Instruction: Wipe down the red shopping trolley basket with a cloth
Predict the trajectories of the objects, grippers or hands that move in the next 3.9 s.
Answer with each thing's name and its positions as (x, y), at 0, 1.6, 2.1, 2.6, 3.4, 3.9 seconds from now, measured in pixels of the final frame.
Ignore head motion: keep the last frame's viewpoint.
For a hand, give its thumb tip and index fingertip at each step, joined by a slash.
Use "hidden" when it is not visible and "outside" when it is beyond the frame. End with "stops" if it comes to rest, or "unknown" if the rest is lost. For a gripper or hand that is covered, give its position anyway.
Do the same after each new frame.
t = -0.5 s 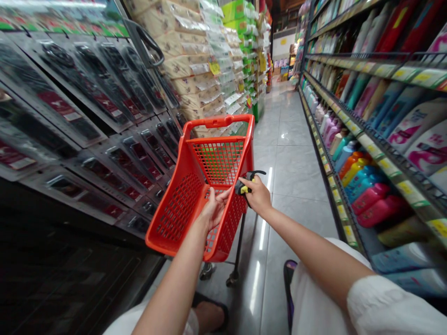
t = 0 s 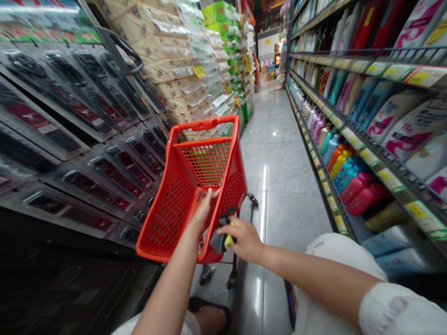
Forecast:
yellow and grey cloth: (225, 234) (226, 228) (234, 190) (236, 175) (236, 208) (237, 213)
left hand: (213, 188)/(229, 187) (222, 191)/(224, 189) (226, 192)/(227, 187) (227, 192)/(228, 188) (228, 186)/(228, 185) (228, 186)/(229, 184)
right hand: (232, 239)/(219, 229) (223, 232)/(222, 225) (234, 195)/(233, 187) (236, 180)/(234, 172) (236, 216)/(232, 206) (236, 219)/(231, 209)

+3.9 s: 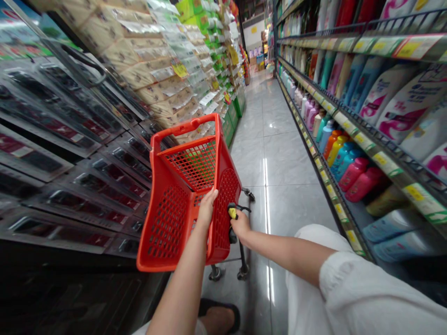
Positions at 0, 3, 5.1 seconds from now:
yellow and grey cloth: (233, 214) (218, 224) (227, 217)
right hand: (232, 221)/(227, 211) (222, 224)/(210, 217) (227, 217)/(226, 209)

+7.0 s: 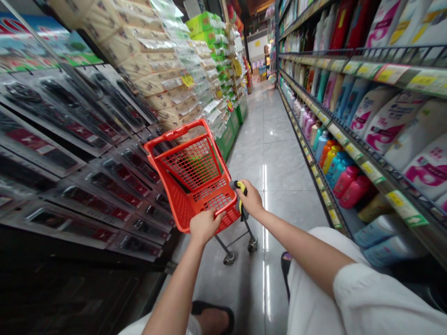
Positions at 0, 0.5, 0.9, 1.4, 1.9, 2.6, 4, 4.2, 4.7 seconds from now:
yellow and grey cloth: (241, 194) (243, 194) (240, 197) (241, 189) (236, 212) (242, 201) (237, 218) (243, 204) (242, 204)
left hand: (224, 210)/(216, 218) (230, 210)/(221, 213) (228, 210)/(221, 212) (221, 209)/(218, 217) (226, 195)/(226, 209) (221, 207)/(219, 214) (220, 205)/(218, 211) (224, 203)/(222, 210) (229, 190)/(231, 204)
right hand: (239, 189)/(237, 185) (241, 192)/(236, 186) (242, 195)/(237, 189) (235, 186)/(233, 182) (235, 210)/(231, 203) (240, 202)/(239, 198) (232, 211)/(234, 211) (243, 196)/(245, 196) (239, 198)/(240, 196)

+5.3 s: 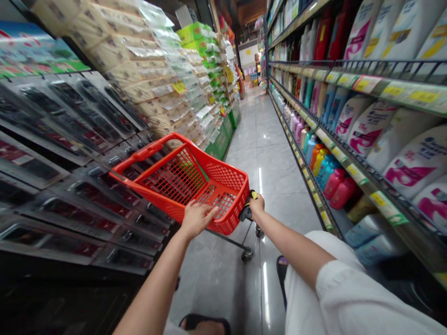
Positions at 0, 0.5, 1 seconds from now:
red shopping trolley: (193, 186) (186, 188) (177, 195)
yellow and grey cloth: (249, 203) (243, 203) (236, 202)
left hand: (218, 208)/(215, 216) (222, 217)/(215, 226) (222, 219)/(217, 226)
right hand: (250, 194)/(251, 192) (241, 200)/(239, 193) (236, 205)/(228, 198)

